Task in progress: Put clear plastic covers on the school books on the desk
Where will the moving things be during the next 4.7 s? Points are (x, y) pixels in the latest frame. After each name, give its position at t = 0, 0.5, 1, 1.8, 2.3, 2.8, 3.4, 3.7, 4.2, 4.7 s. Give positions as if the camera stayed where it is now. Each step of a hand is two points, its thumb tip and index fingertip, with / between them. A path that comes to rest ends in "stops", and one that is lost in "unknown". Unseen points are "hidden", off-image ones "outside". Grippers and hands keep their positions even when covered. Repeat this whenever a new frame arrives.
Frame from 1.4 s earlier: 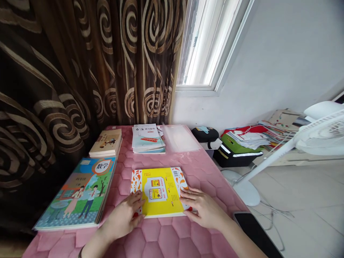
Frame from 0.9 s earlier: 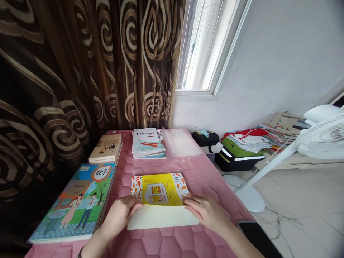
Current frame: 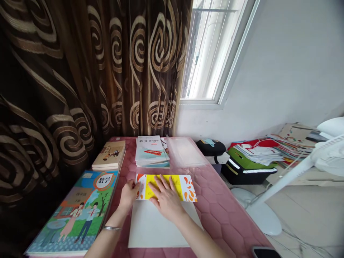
clear plastic book cover: (163, 174) (163, 170) (161, 165) (158, 176) (157, 173) (159, 171) stops
left hand: (141, 182)/(138, 187) (137, 166)/(135, 165) (144, 164)/(142, 167) (144, 185)/(140, 172) (144, 184)/(139, 171) (143, 185)/(137, 170) (143, 183)/(136, 168) (143, 183)/(136, 169) (144, 183)/(138, 169) (144, 183)/(138, 173)
right hand: (151, 197)/(148, 183) (152, 198)/(149, 183) (153, 201)/(149, 186) (152, 207)/(148, 192) (167, 192)/(162, 184) (181, 179)/(183, 170) (181, 180)/(182, 169) (182, 181)/(180, 171) (182, 180)/(182, 174) (183, 180)/(183, 178)

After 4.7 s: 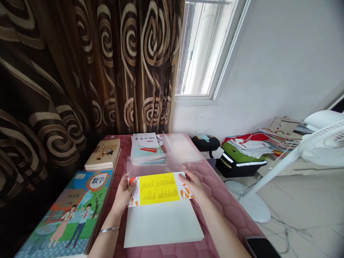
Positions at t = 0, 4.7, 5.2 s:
left hand: (139, 181)/(133, 171) (136, 185)/(133, 184) (136, 186)/(133, 183)
right hand: (178, 176)/(178, 175) (182, 182)/(180, 185) (183, 183)/(180, 184)

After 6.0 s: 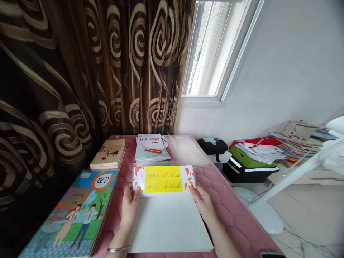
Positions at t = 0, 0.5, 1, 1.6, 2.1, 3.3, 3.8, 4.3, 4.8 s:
yellow book with orange-patterned borders: (167, 203) (166, 202) (167, 202) (167, 202) (167, 202) (166, 200) (165, 203) (165, 212) (162, 208)
clear plastic book cover: (163, 173) (163, 173) (163, 173) (163, 173) (164, 174) (163, 168) (162, 166) (162, 177) (161, 177)
left hand: (140, 186)/(137, 184) (140, 188)/(138, 185) (141, 187)/(138, 185) (141, 187)/(138, 186) (142, 187)/(138, 187) (171, 255)/(177, 226) (169, 255)/(177, 240) (167, 220)/(168, 201) (164, 204)/(160, 189)
right hand: (189, 188)/(185, 185) (189, 185)/(183, 185) (189, 186)/(184, 186) (189, 186)/(185, 188) (189, 187)/(185, 186) (187, 181)/(183, 180) unknown

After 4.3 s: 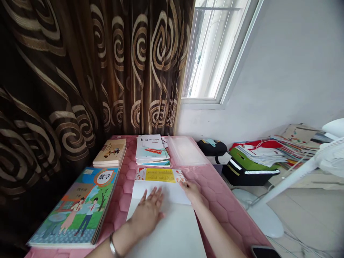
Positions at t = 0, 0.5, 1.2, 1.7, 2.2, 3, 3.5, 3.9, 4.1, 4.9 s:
left hand: (164, 214)/(166, 197) (161, 199)/(159, 186) (153, 189)/(154, 180) (160, 183)/(160, 172) (150, 175)/(149, 167) (158, 180)/(158, 171) (142, 179)/(142, 171) (141, 196)/(140, 188) stops

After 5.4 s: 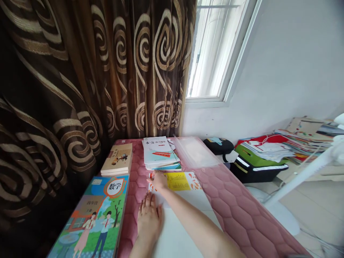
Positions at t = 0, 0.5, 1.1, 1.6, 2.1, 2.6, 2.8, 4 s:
left hand: (155, 205)/(153, 195) (155, 205)/(153, 194) (154, 204)/(153, 195) (203, 204)/(199, 191) unknown
right hand: (148, 179)/(152, 175) (147, 175)/(152, 172) (184, 196)/(179, 187) (200, 190)/(197, 189) unknown

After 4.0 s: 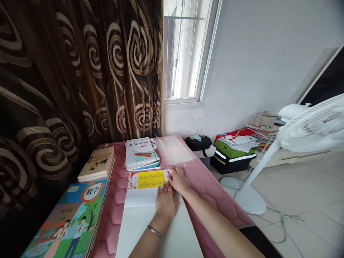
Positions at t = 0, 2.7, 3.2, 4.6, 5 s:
yellow book with orange-patterned borders: (154, 207) (164, 212) (167, 205) (145, 209) (147, 209)
clear plastic book cover: (151, 178) (174, 179) (192, 192) (147, 200) (147, 209)
left hand: (174, 194)/(170, 183) outside (124, 215)/(136, 204) (173, 241)/(167, 224) unknown
right hand: (169, 176)/(169, 171) (192, 179)/(198, 183) (206, 206)/(215, 216) (151, 209)/(145, 202) (141, 234)/(138, 212)

